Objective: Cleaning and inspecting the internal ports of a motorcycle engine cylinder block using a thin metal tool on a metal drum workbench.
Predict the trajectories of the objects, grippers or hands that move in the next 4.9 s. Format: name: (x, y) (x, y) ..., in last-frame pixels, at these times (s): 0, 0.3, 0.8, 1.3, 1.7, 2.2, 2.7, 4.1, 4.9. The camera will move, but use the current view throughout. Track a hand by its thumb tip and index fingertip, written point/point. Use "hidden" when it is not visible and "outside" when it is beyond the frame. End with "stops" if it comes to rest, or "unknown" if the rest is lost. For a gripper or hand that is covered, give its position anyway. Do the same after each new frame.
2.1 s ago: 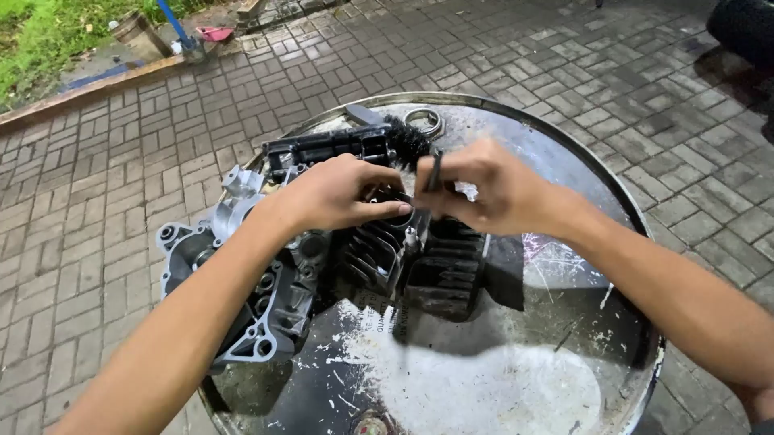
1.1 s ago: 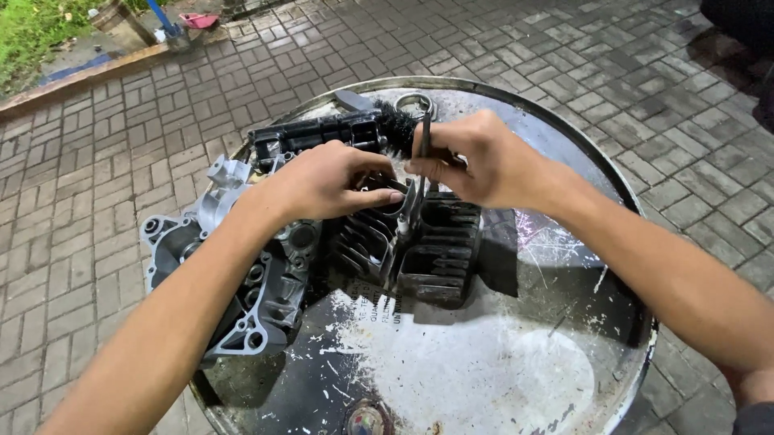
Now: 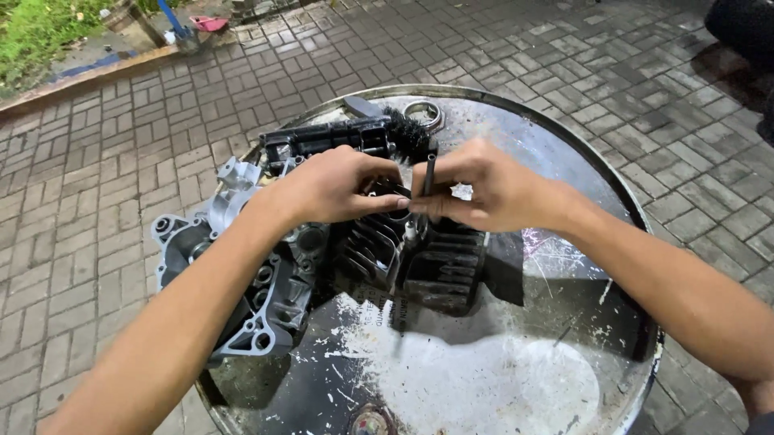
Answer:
black finned cylinder head with spark plug: (412, 249) (411, 247) (415, 251) (429, 248) stops
thin dark metal scraping tool: (428, 184) (429, 179) (430, 173) (463, 120) (435, 152) (430, 175) (431, 168) (451, 126) (436, 151)
left hand: (402, 200)/(405, 186) (401, 198)/(398, 187) (398, 203)/(376, 204) (396, 228)/(348, 227) (397, 225)/(360, 224) (403, 222)/(383, 210) (402, 220)/(381, 211) (406, 222)/(377, 220) (403, 224)/(376, 220)
right hand: (414, 208)/(401, 206) (419, 204)/(405, 205) (418, 193)/(408, 191) (440, 121)/(459, 138) (426, 175)/(426, 175) (422, 199)/(408, 203) (425, 197)/(417, 200) (436, 130)/(441, 147) (417, 163)/(427, 171)

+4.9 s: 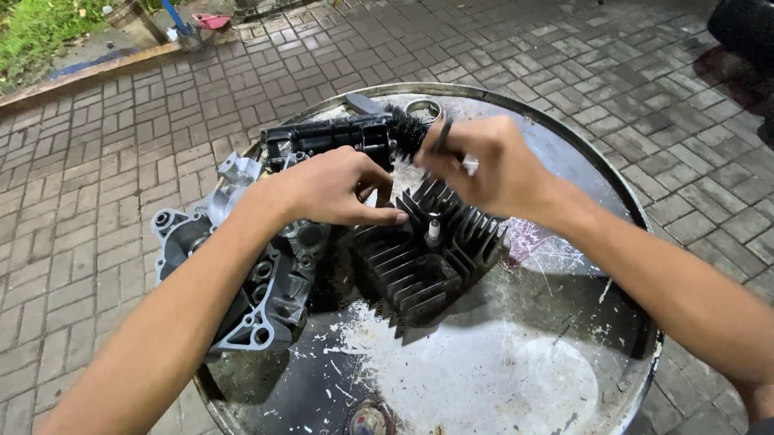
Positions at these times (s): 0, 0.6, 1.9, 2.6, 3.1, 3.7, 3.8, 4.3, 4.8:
thin dark metal scraping tool: (438, 147) (436, 147) (432, 163) (440, 142) (435, 159) (436, 158) (439, 150) (439, 148) (437, 160)
right hand: (419, 160)/(428, 168) (424, 156)/(435, 165) (410, 177)/(421, 188) (425, 155)/(433, 169) (415, 175)/(422, 188) (420, 174)/(426, 183) (423, 168)/(426, 178) (423, 168)/(431, 169) (415, 186)/(422, 183)

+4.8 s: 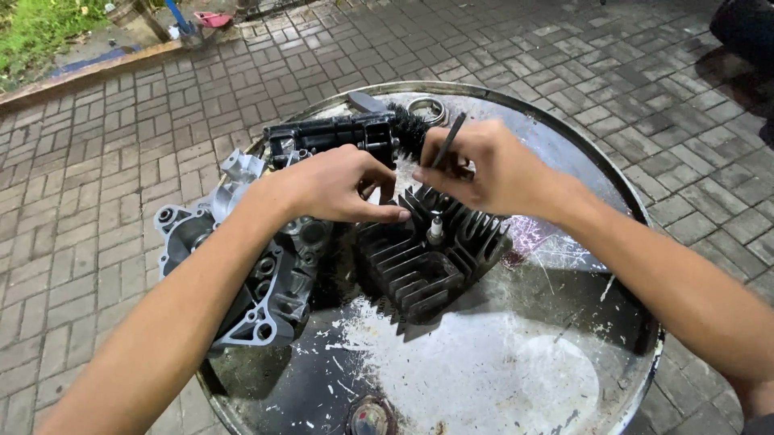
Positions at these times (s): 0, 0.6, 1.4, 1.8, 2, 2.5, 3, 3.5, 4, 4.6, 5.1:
thin dark metal scraping tool: (440, 153) (449, 157) (429, 154) (432, 157) (427, 167) (439, 148) (432, 185) (446, 150) (431, 182) (440, 151) (445, 146)
left hand: (408, 216)/(383, 212) (409, 220)/(370, 221) (409, 220)/(372, 224) (408, 219)/(381, 218) (410, 221)/(381, 219) (411, 227)/(369, 222) (405, 225)/(377, 219) (409, 227)/(380, 220) stops
right hand: (418, 180)/(425, 177) (418, 191)/(419, 173) (408, 191)/(411, 178) (424, 192)/(414, 184) (414, 198)/(411, 190) (423, 171)/(432, 176) (410, 204)/(431, 203) (433, 170)/(438, 177) (414, 204)/(417, 200) (424, 190)/(430, 189) (431, 184)/(437, 179)

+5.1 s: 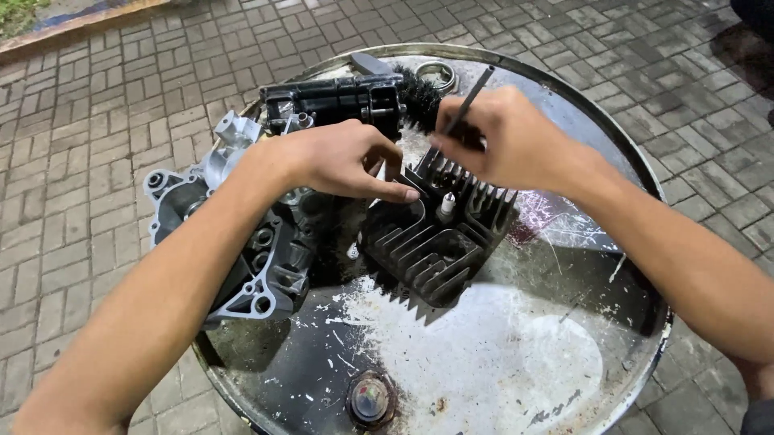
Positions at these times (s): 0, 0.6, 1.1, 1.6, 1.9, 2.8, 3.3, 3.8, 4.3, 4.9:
thin dark metal scraping tool: (458, 115) (452, 131) (456, 123) (451, 137) (449, 138) (452, 124) (459, 118) (460, 113) (451, 138) (454, 123)
right hand: (441, 156)/(448, 151) (432, 169)/(442, 170) (443, 155)/(446, 150) (434, 174)/(433, 176) (433, 166)/(438, 163) (433, 161)/(441, 157) (438, 152)/(446, 149) (440, 142)/(450, 135) (431, 174)/(436, 172) (437, 160)/(446, 153)

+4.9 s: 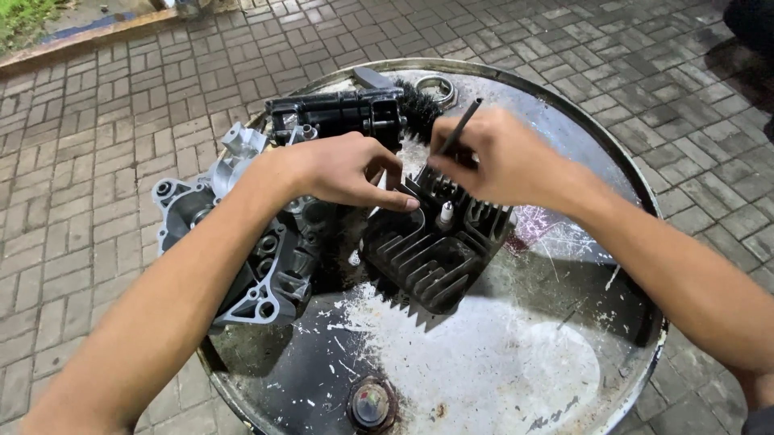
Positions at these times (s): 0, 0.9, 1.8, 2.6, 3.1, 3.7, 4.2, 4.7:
black finned cylinder head with spark plug: (440, 231) (441, 233) (451, 241) (448, 248) stops
thin dark metal scraping tool: (451, 139) (443, 126) (468, 89) (466, 128) (454, 132) (449, 133) (448, 137) (445, 146)
left hand: (417, 205)/(390, 202) (414, 202)/(390, 196) (430, 212)/(405, 205) (396, 198)/(407, 195) (397, 200)/(406, 192) (398, 199)/(407, 193) stops
right hand: (435, 174)/(444, 167) (433, 162)/(440, 153) (449, 118)/(447, 109) (436, 154)/(441, 167) (424, 162)/(429, 171) (425, 159)/(433, 163) (425, 171)/(430, 172) (422, 178)/(425, 186)

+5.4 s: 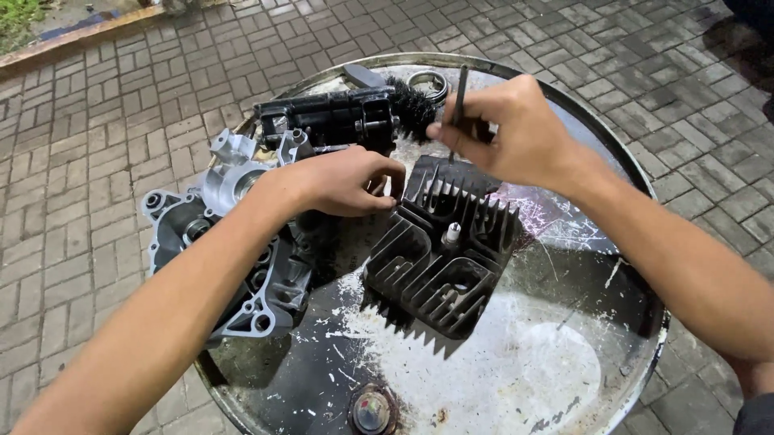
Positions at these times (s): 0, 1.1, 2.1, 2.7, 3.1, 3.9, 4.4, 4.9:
thin dark metal scraping tool: (457, 112) (435, 169) (435, 161) (445, 139) (441, 141) (437, 151) (443, 139) (453, 116)
right hand: (429, 132)/(441, 143) (415, 207)/(409, 211) (414, 203)/(407, 202) (424, 169)/(421, 170) (420, 172)/(411, 172) (421, 175)/(415, 176) (417, 164)/(431, 172) (447, 130)/(443, 145)

